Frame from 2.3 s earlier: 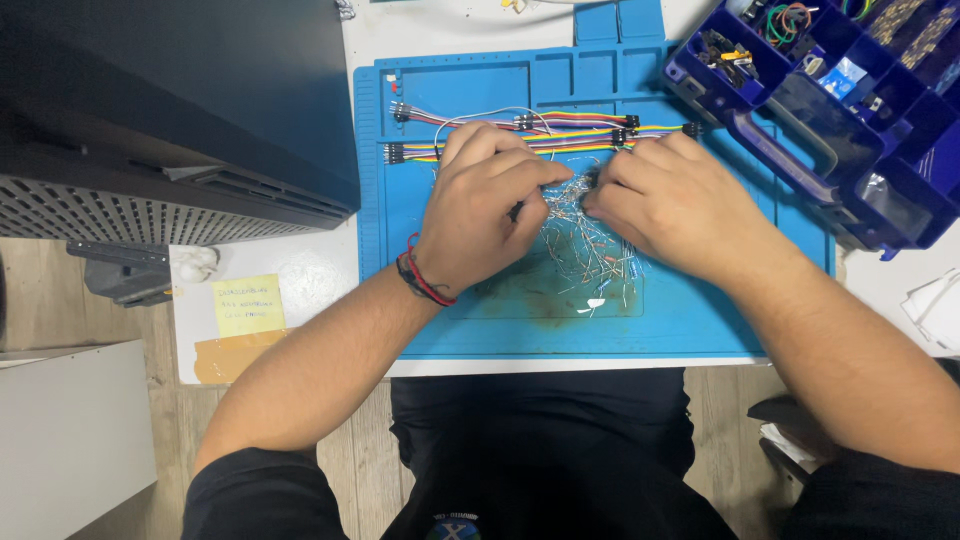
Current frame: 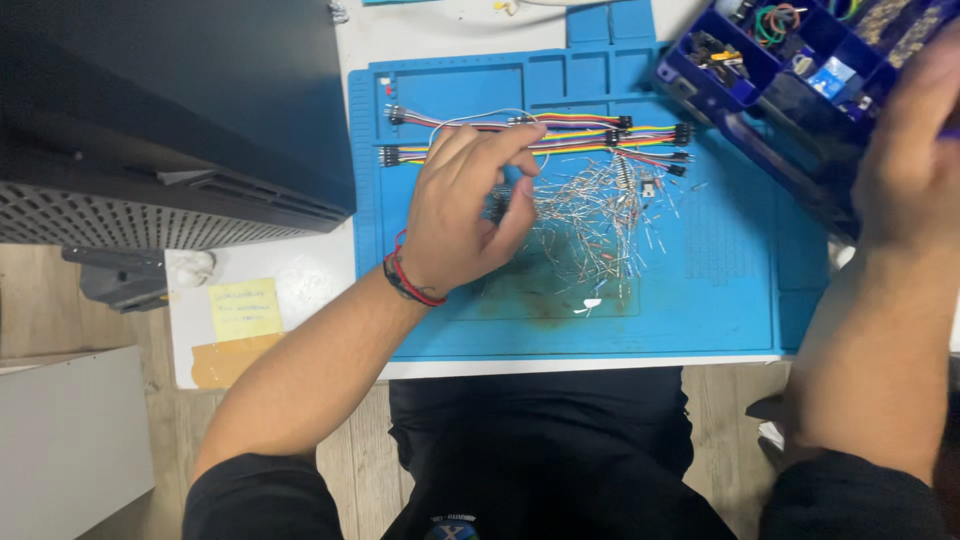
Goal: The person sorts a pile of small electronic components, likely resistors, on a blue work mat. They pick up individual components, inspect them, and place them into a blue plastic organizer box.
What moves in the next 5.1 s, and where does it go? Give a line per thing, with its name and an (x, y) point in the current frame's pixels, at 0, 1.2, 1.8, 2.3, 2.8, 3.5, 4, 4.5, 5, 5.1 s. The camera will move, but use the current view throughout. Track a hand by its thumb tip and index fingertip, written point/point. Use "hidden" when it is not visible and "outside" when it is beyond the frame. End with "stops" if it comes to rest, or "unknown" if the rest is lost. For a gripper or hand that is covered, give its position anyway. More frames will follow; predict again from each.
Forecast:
left hand: (522, 177)/(540, 137) (528, 173)/(523, 133) (509, 159)/(513, 110) (516, 165)/(528, 125) (550, 189)/(553, 171) (551, 190)/(554, 188) (556, 193)/(555, 185) (548, 192)/(550, 192) (555, 196)/(557, 190) (557, 200)/(562, 194)

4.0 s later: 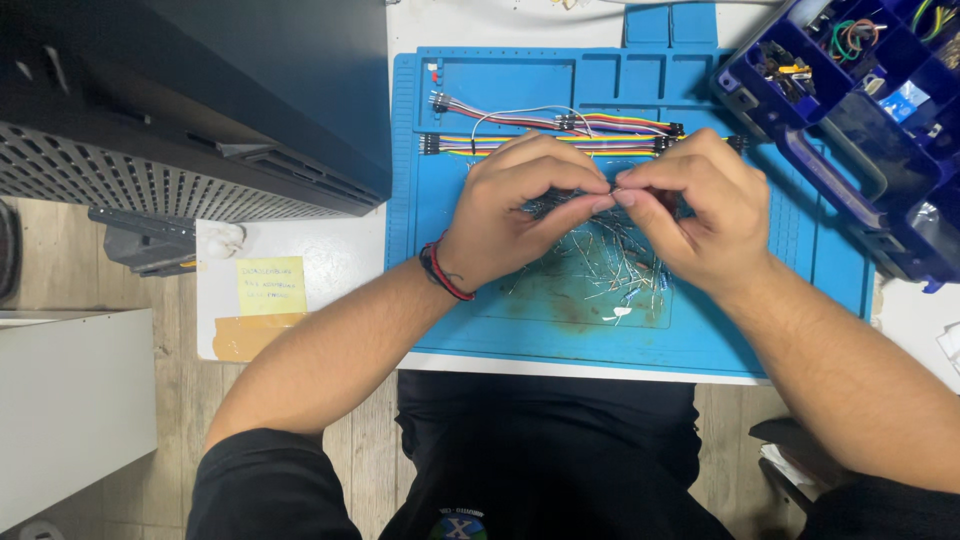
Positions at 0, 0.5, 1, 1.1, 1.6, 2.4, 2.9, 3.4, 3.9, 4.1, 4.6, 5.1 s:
small resistor with wire leads: (614, 191) (612, 195) (619, 198) (620, 203) (626, 219) (624, 211) stops
left hand: (610, 199)/(612, 192) (603, 198)/(606, 199) (610, 202)/(614, 197) (612, 207)/(620, 201) (619, 226)/(627, 224) (609, 216)/(623, 209) (610, 215)/(621, 203) (601, 201)/(608, 193) (613, 208)/(618, 195) stops
right hand: (620, 184)/(621, 179) (617, 189)/(622, 186) (618, 193)/(629, 190) (618, 197)/(629, 194) (619, 214)/(636, 214) (621, 208)/(635, 201) (628, 204)/(642, 203) (617, 205)/(648, 189) (618, 200)/(628, 196) (617, 198)/(627, 199) (626, 190)/(624, 194) (620, 196)/(629, 198)

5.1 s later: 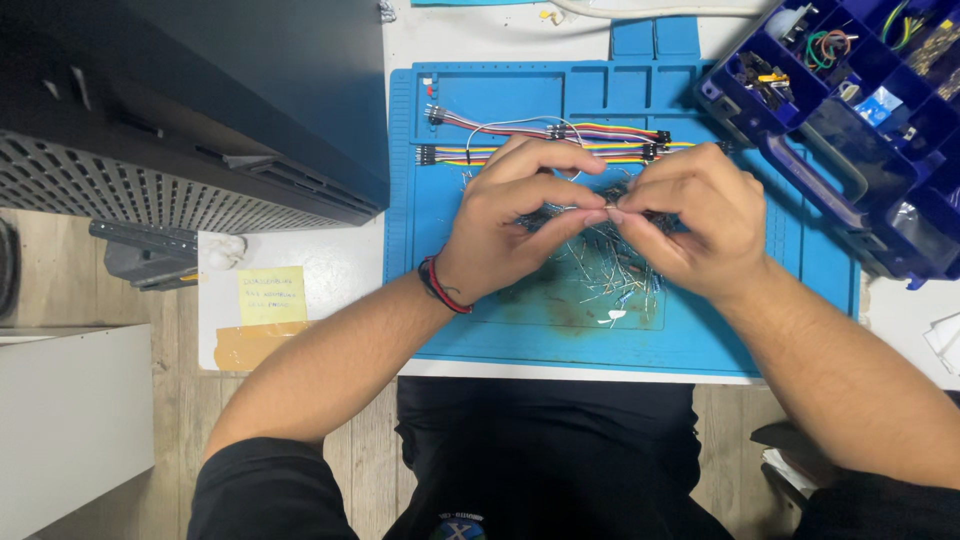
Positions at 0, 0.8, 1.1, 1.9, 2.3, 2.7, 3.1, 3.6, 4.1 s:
left hand: (603, 210)/(605, 200) (599, 212)/(603, 209) (599, 207)/(599, 203) (596, 206)/(598, 203) (596, 203)/(601, 202) (596, 200)/(597, 194) (595, 209)/(599, 189) (560, 167)/(578, 169) (554, 163)/(573, 162)
right hand: (607, 201)/(617, 203) (614, 200)/(617, 203) (611, 198)/(620, 200) (615, 197)/(616, 199) (608, 193)/(612, 191) (609, 211)/(632, 161) (579, 227)/(604, 148) (953, 32)/outside (894, 45)/outside

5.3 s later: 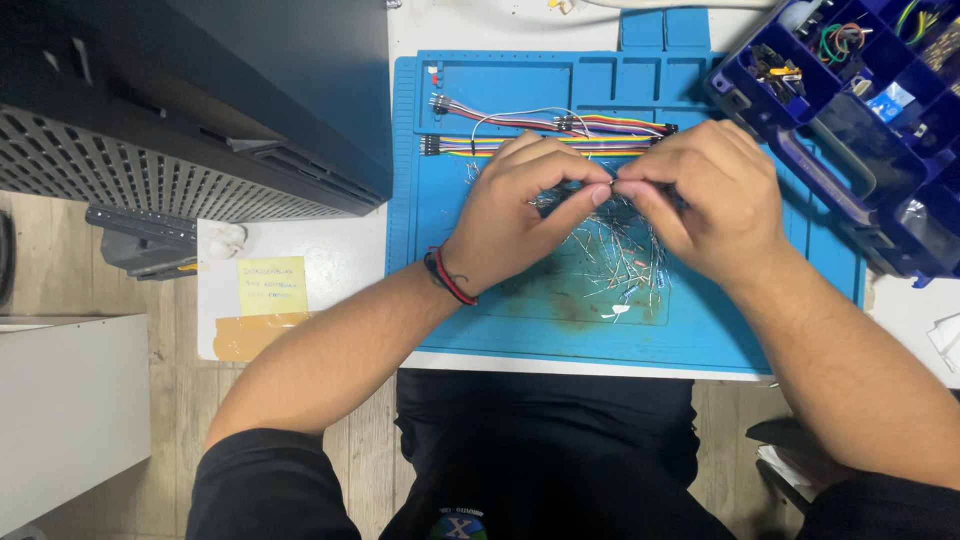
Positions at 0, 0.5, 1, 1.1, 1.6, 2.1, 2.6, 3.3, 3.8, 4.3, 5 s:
small resistor with wire leads: (614, 183) (613, 191) (614, 186) (620, 188) (620, 190) (617, 197) (616, 191) (618, 204) hidden hidden hidden
left hand: (606, 191)/(607, 190) (597, 192)/(604, 193) (596, 185)/(608, 185) (602, 191)/(612, 189) (610, 195)/(612, 176) (604, 195)/(607, 191) (607, 194)/(603, 182) (610, 205)/(609, 202) (594, 182)/(584, 138) (569, 166)/(567, 135) (563, 161)/(565, 128)
right hand: (615, 185)/(629, 175) (624, 191)/(622, 189) (657, 180)/(675, 153) (627, 189)/(647, 157) (628, 190)/(639, 189) (615, 193)/(627, 199) (620, 191)/(627, 193) (617, 198)/(624, 199) (646, 183)/(667, 192) outside (601, 223)/(593, 185)

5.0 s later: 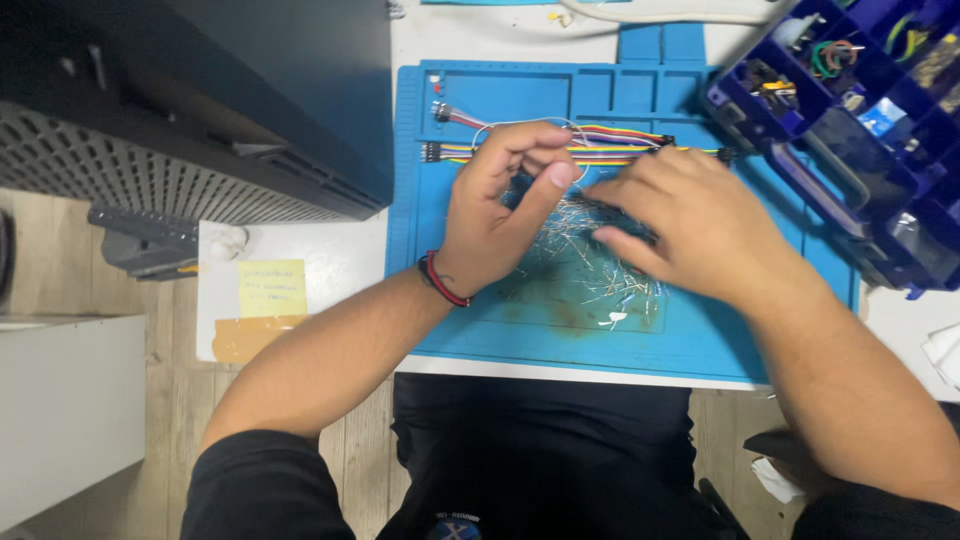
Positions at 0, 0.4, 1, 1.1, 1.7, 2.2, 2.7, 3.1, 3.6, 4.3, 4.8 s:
small resistor with wire leads: hidden hidden (612, 201) (617, 202) (613, 201) (612, 197) (624, 181) hidden hidden hidden hidden
left hand: (562, 170)/(564, 138) (563, 168)/(564, 135) (603, 206)/(608, 196) (607, 206)/(613, 198) (608, 209)/(612, 202) (601, 199)/(606, 195) (582, 178)/(604, 182) (577, 175)/(594, 190) (583, 178)/(592, 190) (576, 173)/(587, 165) (581, 180)/(591, 168)
right hand: (599, 231)/(592, 194) (559, 230)/(554, 227) (613, 205)/(621, 197) (622, 201)/(627, 195) (619, 195)/(618, 194) (613, 201)/(630, 152) (601, 218)/(654, 129) outside (955, 57)/outside (580, 247)/(570, 204) (589, 221)/(592, 215)

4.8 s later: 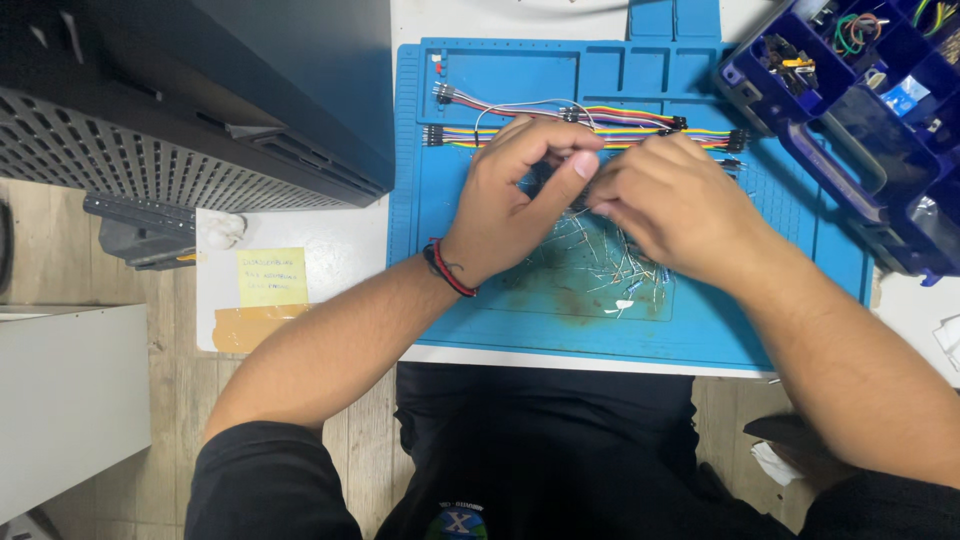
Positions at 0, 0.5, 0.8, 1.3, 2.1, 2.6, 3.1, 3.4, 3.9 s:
left hand: (589, 162)/(599, 149) (614, 191)/(626, 188) (615, 191)/(626, 188) (599, 177)/(610, 173) (623, 202)/(634, 190) (616, 196)/(625, 189) (610, 190)/(623, 187) (614, 192)/(621, 181) (617, 191)/(610, 183)
right hand: (596, 205)/(599, 199) (630, 187)/(644, 175) (632, 186)/(646, 182) (673, 175)/(698, 156) (632, 192)/(634, 192) (633, 187)/(635, 188) (688, 193)/(703, 170) (625, 188)/(634, 184) (635, 182)/(644, 186)

